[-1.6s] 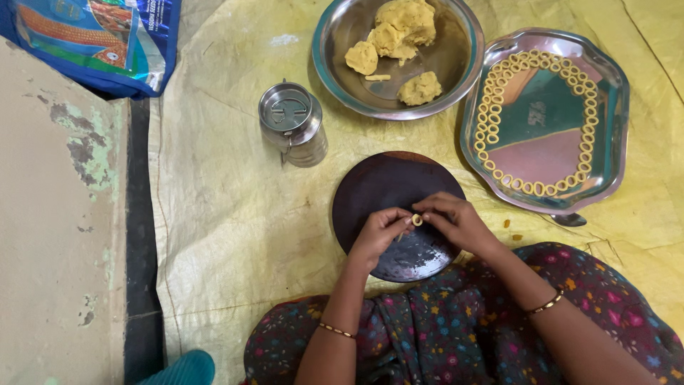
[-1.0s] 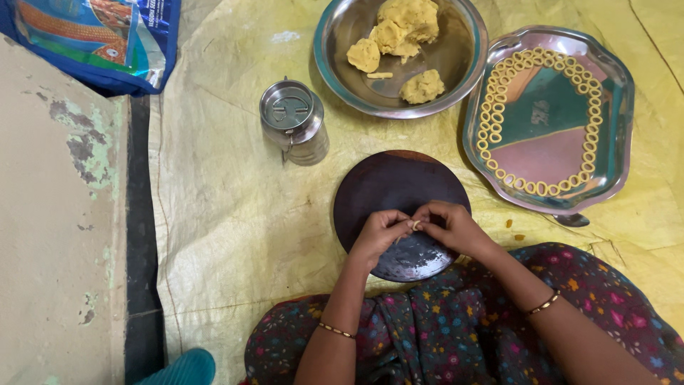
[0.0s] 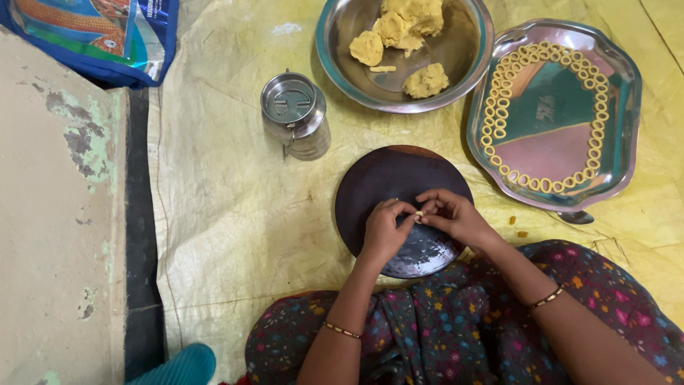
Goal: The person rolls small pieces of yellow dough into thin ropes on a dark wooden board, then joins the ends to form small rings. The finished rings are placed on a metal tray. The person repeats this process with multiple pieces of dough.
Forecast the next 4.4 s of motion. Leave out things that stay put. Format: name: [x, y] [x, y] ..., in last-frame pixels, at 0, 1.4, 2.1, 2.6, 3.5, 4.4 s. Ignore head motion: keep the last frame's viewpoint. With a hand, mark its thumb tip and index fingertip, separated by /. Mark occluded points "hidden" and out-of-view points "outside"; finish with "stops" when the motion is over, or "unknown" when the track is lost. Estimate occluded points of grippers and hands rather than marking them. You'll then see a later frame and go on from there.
small yellow dough ring: [419, 216] [410, 205] [406, 202] [401, 205] [399, 199] [404, 196]
left hand: [415, 217]/[412, 213] [410, 215]/[409, 208] [399, 204]/[404, 205] [395, 201]/[401, 203] [402, 208]/[401, 200] [390, 198]/[400, 198]

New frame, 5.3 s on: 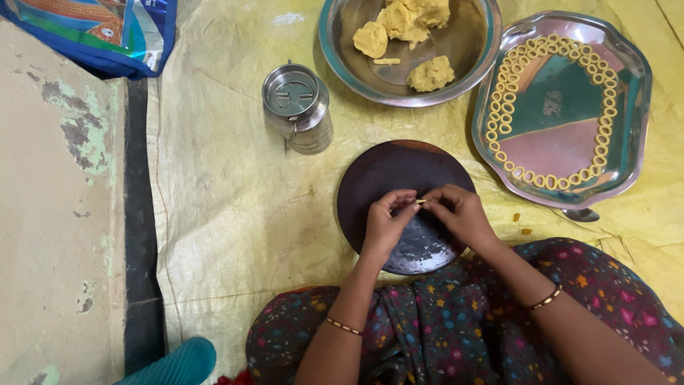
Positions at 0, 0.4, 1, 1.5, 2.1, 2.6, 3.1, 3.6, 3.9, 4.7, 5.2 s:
small yellow dough ring: [420, 201] [419, 205] [418, 209] [419, 209] [420, 207] [416, 206] [413, 200] [409, 200] [394, 194] [404, 197] [420, 206]
left hand: [417, 206]/[415, 196] [416, 204]/[419, 205] [413, 204]/[418, 209] [409, 201]/[417, 206] [411, 203]/[419, 206] [409, 203]/[414, 206] [410, 205]/[415, 203] [410, 211]/[412, 201] [393, 198]/[395, 193] [404, 201]/[404, 197] [421, 211]/[417, 207]
right hand: [429, 204]/[429, 200] [428, 205]/[424, 200] [430, 204]/[424, 201] [429, 210]/[417, 198] [430, 209]/[420, 197] [437, 208]/[416, 193] [433, 206]/[423, 194] stops

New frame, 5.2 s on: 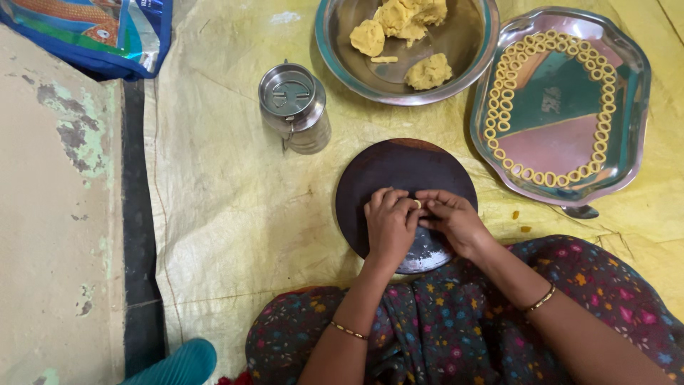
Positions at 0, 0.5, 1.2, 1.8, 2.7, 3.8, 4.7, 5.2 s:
small yellow dough ring: [417, 204] [499, 150] [508, 133] [506, 136] hidden [504, 135] stops
left hand: [418, 210]/[414, 206] [401, 200]/[399, 196] [394, 198]/[392, 195] [391, 197]/[389, 193] [407, 206]/[399, 199] [386, 189]/[392, 181] [397, 193]/[394, 188] [392, 191]/[392, 186]
right hand: [429, 202]/[418, 196] [510, 146]/[506, 140] [514, 130]/[511, 125] [517, 135]/[514, 130] [493, 132]/[492, 121] [419, 196]/[413, 191] [420, 188]/[414, 186] [419, 190]/[413, 186]

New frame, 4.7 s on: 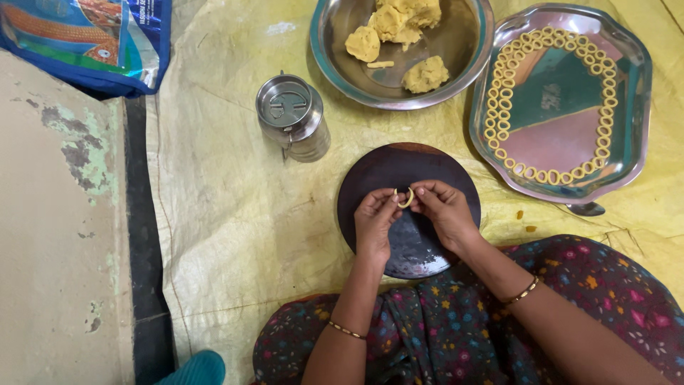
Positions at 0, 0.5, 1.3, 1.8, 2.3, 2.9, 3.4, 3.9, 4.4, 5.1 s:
left hand: [397, 196]/[394, 191] [393, 194]/[392, 189] [402, 202]/[400, 195] [399, 202]/[397, 202] [319, 188]/[320, 187] [277, 210]/[248, 187] [229, 196]/[246, 160] [259, 213]/[308, 193] [280, 188]/[281, 186] [240, 188]/[287, 148]

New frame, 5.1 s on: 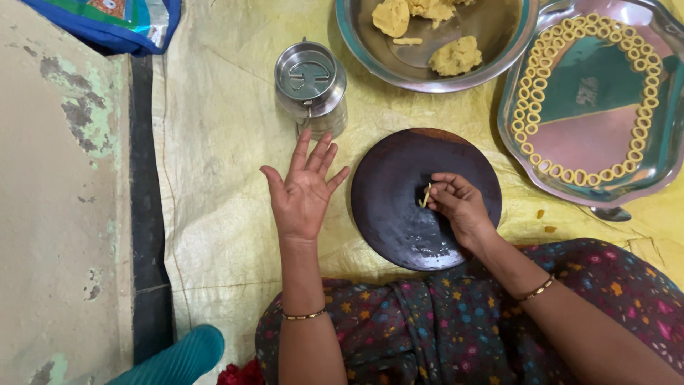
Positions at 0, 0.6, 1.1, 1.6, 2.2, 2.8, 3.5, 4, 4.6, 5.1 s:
thin yellow dough piece: [426, 196] [446, 179] [450, 178] [448, 179] [441, 182] [438, 181] [426, 185] [419, 190] stops
left hand: [260, 168]/[309, 129] [402, 186]/[414, 207] [352, 169]/[402, 184] [347, 170]/[399, 178] [417, 194]/[430, 183] [412, 183]/[432, 188] [405, 180]/[416, 178] [407, 182]/[405, 175] [412, 180]/[418, 179] [419, 186]/[419, 186]
right hand: [434, 190]/[434, 179] [457, 174]/[461, 157] [463, 172]/[465, 156] [460, 171]/[464, 157] [452, 175]/[457, 158] [449, 176]/[453, 160] [447, 177]/[448, 166] [434, 190]/[435, 175] [432, 191]/[429, 183] [430, 192]/[431, 174]

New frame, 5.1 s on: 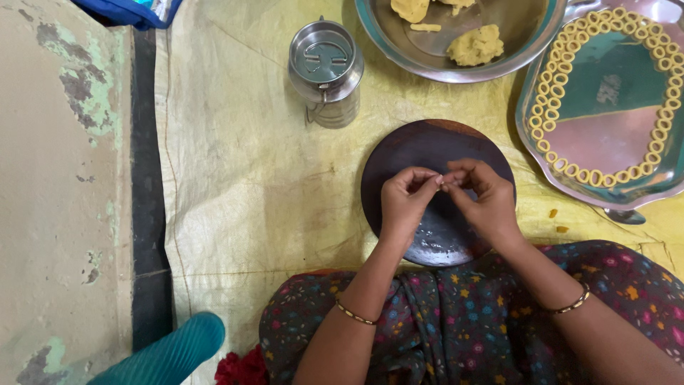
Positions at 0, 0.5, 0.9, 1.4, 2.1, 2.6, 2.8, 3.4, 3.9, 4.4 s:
thin yellow dough piece: [440, 182] [439, 184] [439, 185] [436, 193] [438, 196] [430, 177] [423, 171] [423, 174] [420, 174] [415, 171]
left hand: [439, 177]/[439, 178] [437, 177]/[437, 175] [436, 177]/[438, 184] [434, 184]/[437, 190] [436, 187]/[439, 195] [430, 184]/[435, 178] [423, 180]/[427, 171] [415, 173]/[425, 171] [406, 168]/[420, 171] [401, 165]/[414, 171]
right hand: [450, 185]/[452, 165] [445, 187]/[443, 178] [450, 187]/[449, 180] [447, 189]/[444, 170] [449, 187]/[445, 174] [456, 177]/[453, 165] [450, 180]/[448, 167] [434, 187]/[438, 166] stops

